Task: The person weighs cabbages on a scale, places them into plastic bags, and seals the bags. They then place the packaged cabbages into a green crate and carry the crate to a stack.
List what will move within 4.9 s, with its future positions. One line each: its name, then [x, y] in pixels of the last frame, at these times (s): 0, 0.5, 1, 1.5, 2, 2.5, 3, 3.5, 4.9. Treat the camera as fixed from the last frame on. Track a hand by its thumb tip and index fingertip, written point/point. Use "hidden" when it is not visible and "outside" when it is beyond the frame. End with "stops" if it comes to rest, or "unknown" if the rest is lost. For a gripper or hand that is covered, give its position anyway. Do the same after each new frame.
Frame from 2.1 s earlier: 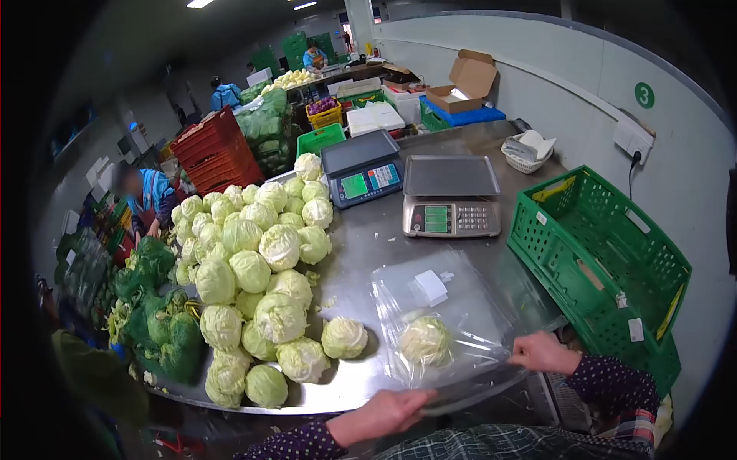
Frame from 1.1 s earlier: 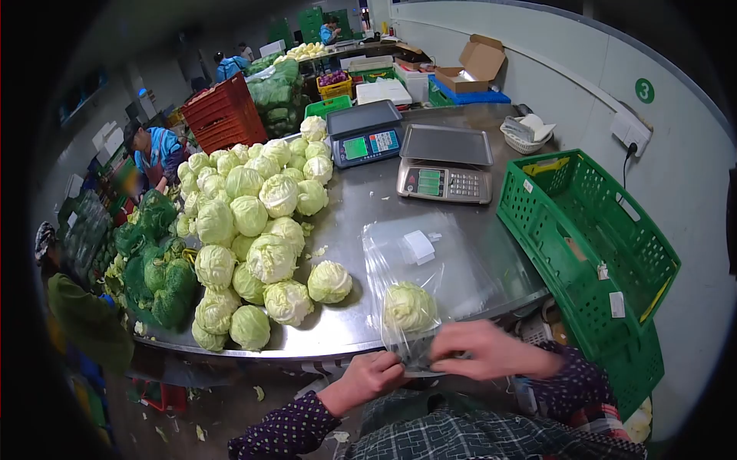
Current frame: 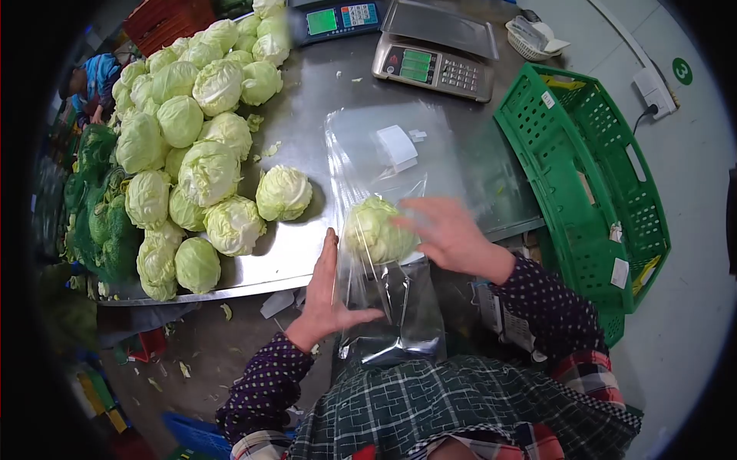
pale green cabbage: [381, 230] [384, 231] [389, 239] [387, 224] [599, 101] [570, 115] stops
clear plastic bag: [388, 276] [390, 229] [396, 241] [385, 230] [601, 105] [571, 116] stops
pale green cabbage: [210, 174] [210, 174] [210, 174] [210, 174] [210, 174] [208, 170] [213, 174] [437, 204] [461, 228]
clear plastic bag: hidden hidden hidden hidden hidden hidden hidden [375, 164] [430, 166]
left hand: [379, 310]/[342, 239] [309, 222]/[341, 223] [342, 234]/[348, 243] [384, 247]/[377, 196] [603, 123]/[594, 95] [201, 157]/[166, 167] [184, 172]/[179, 186] [363, 207]/[361, 183] [433, 224]/[460, 180]
right hand: [429, 237]/[413, 213] [432, 191]/[435, 184] [433, 218]/[434, 209] [429, 196]/[420, 188] [620, 116]/[606, 108] [573, 87]/[578, 82] [224, 137]/[223, 156] [463, 164]/[419, 164] [482, 201]/[464, 193]

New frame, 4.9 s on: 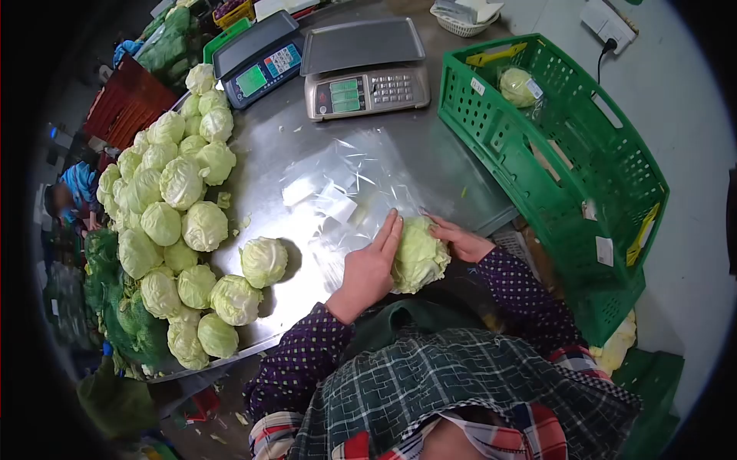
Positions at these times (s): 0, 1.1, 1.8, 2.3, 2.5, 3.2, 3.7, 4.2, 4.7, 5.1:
pale green cabbage: [417, 254] [409, 230] [333, 238] [351, 244] [378, 267] [372, 266] stops
clear plastic bag: [363, 213] [374, 217] [347, 259] [359, 266] [383, 286] [387, 304] [381, 314] stops
left hand: [383, 263]/[394, 217] [391, 286]/[402, 273] [228, 290]/[215, 306] [287, 318]/[286, 314] [346, 363]/[343, 356] [361, 368]/[358, 366] [359, 369]/[356, 367] [358, 370]/[350, 368] [358, 370]/[352, 370] [336, 361]/[314, 345]
right hand: [430, 224]/[417, 216] [425, 206]/[428, 204] [383, 196]/[377, 187] [418, 249]/[415, 233] [429, 298]/[427, 277] [386, 380]/[388, 363] [396, 388]/[395, 372] [555, 398]/[552, 398] [381, 401]/[393, 392] [519, 347]/[518, 336]

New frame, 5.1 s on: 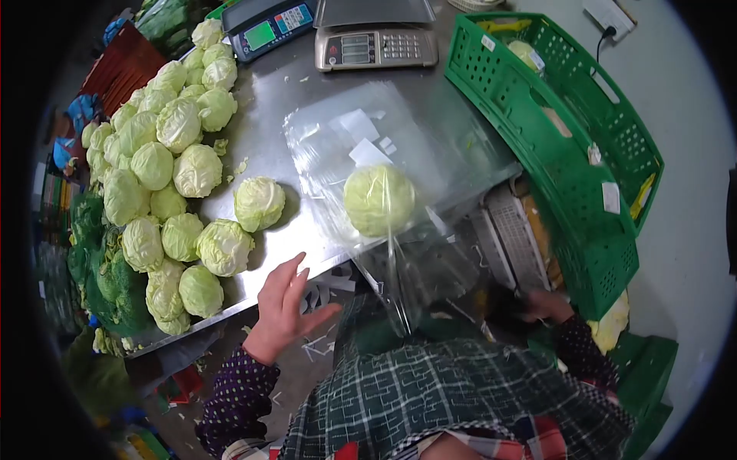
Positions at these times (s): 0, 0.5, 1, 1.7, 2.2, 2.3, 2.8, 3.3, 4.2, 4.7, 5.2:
pale green cabbage: [379, 200] [373, 201] [370, 195] [365, 171] [526, 35] [518, 53] [506, 45] stops
clear plastic bag: [397, 232] [376, 194] [368, 182] [366, 169] [524, 30] [515, 50] [507, 46] stops
pale green cabbage: [179, 124] [179, 124] [179, 124] [179, 124] [179, 124] [179, 124] [179, 124] [200, 117] [481, 246] [468, 232] [451, 214]
clear plastic bag: hidden hidden hidden hidden hidden hidden hidden hidden [371, 170] [372, 161] [380, 146]
left hand: [340, 303]/[320, 271] [313, 216]/[332, 223] [297, 192]/[316, 211] [344, 204]/[340, 170] [465, 91]/[450, 78] [440, 104]/[427, 99] [180, 106]/[153, 112] [213, 126]/[199, 110] [386, 208]/[386, 185] [404, 198]/[394, 191] [390, 183]/[395, 174]
right hand: [525, 308]/[523, 297] [440, 209]/[438, 211] [419, 154]/[419, 156] [397, 142]/[393, 139] [555, 36]/[532, 34] [537, 53]/[521, 57] [352, 46]/[352, 49] [218, 82]/[200, 109] [508, 210]/[470, 196] [496, 196]/[458, 190] [476, 177]/[446, 176]

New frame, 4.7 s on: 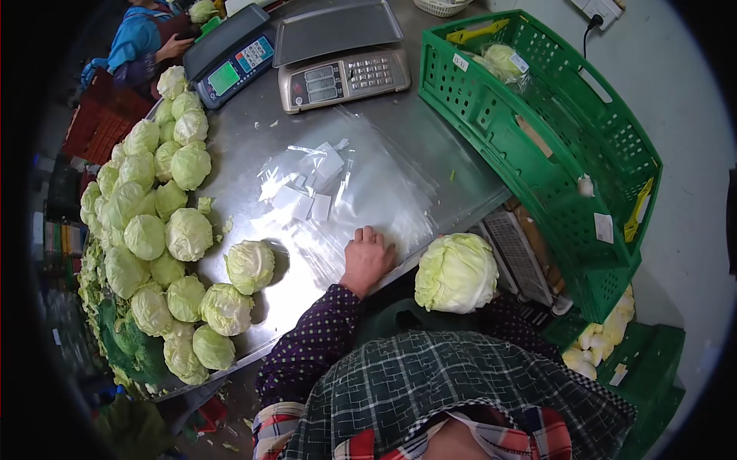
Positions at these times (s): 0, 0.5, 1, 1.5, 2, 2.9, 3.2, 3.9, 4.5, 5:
pale green cabbage: [456, 273] [439, 254] [408, 243] [397, 238] [370, 226] [314, 237] [303, 261] [338, 292] stops
clear plastic bag: [351, 213] [355, 201] [334, 207] [339, 219] [342, 206] [309, 239] [304, 270] [363, 307] [364, 320] [356, 324]
left hand: [388, 246]/[377, 241] [370, 239]/[374, 230] [369, 259]/[370, 210] [376, 261]/[384, 209] [397, 261]/[419, 214] [274, 313]/[263, 304] [255, 329]/[233, 304] [350, 371]/[354, 367] [359, 368]/[351, 368] [339, 376]/[301, 369]
right hand: [480, 240]/[441, 239] [459, 218]/[428, 222] [415, 194]/[393, 198] [397, 224]/[396, 210] [402, 205]/[410, 196] [330, 178]/[337, 175] [342, 186]/[354, 183] [445, 291]/[447, 271] [374, 377]/[372, 365] [527, 293]/[521, 280]

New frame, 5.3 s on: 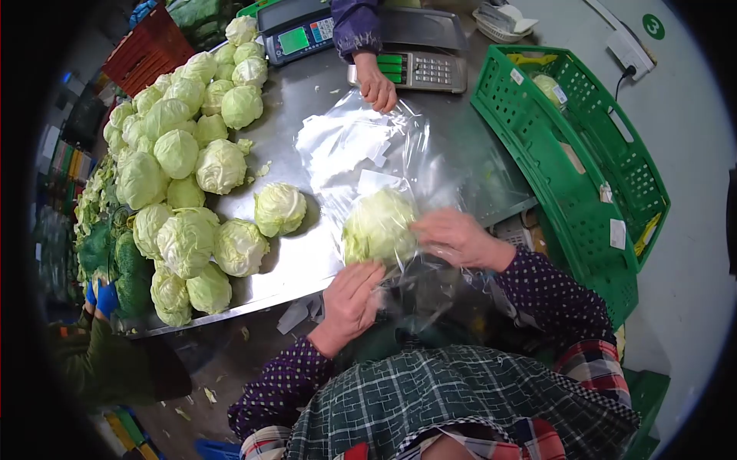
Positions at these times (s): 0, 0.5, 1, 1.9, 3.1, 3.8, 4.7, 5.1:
pale green cabbage: [379, 228] [369, 231] [372, 233] [545, 60] [557, 87] stops
clear plastic bag: [393, 242] [366, 219] [367, 226] [549, 54] [557, 87] stops
pale green cabbage: [176, 153] [176, 153] [176, 153] [176, 153] [176, 153] [176, 153] [389, 24] [406, 19]
pale green cabbage: [142, 181] [142, 181] [142, 181] [142, 181] [142, 181] [141, 177] [175, 157] [174, 161]
left hand: [387, 293]/[378, 262] [296, 216]/[318, 214] [306, 230]/[323, 238] [533, 23]/[537, 36] [535, 64]/[529, 46] [123, 172]/[123, 183] [171, 141]/[160, 157] [164, 155]/[161, 163]
right hand: [433, 242]/[425, 220] [430, 217]/[417, 221] [397, 188]/[399, 188] [600, 78]/[587, 65] [567, 73]/[568, 70] [173, 139]/[185, 161] outside/[390, 9] [405, 5]/[437, 9]

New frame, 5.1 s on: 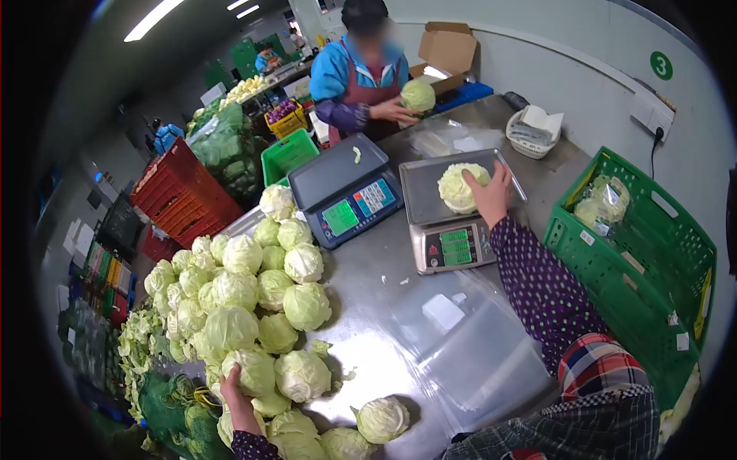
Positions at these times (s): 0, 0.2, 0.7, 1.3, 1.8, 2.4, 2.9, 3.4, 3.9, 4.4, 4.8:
pale green cabbage: [249, 371] [260, 373] [536, 349] [553, 393] [557, 404] [563, 405] [537, 395] [513, 399] [532, 394] [492, 391] [494, 401]
clear plastic bag: [472, 345] [472, 345] [472, 345] [475, 352] [475, 355] [484, 353] [486, 357] [482, 360] [493, 382] [477, 393] [474, 386]
left hand: [236, 367]/[231, 365] [238, 377]/[238, 363] [480, 387]/[472, 365] [490, 377]/[487, 370] [485, 378]/[483, 372] [482, 373]/[484, 367] [500, 397]/[504, 372] [490, 382]/[491, 371] [489, 404]/[498, 375] [526, 423]/[548, 395] [481, 425]/[477, 420]
right hand: [464, 179]/[495, 171] [396, 317]/[389, 315] [576, 316]/[529, 315] [570, 356]/[534, 369] [567, 365]/[527, 385] [569, 364]/[529, 383] [531, 357]/[508, 365] [513, 390]/[507, 359] [543, 361]/[518, 365] [502, 386]/[521, 360] [494, 358]/[493, 349]

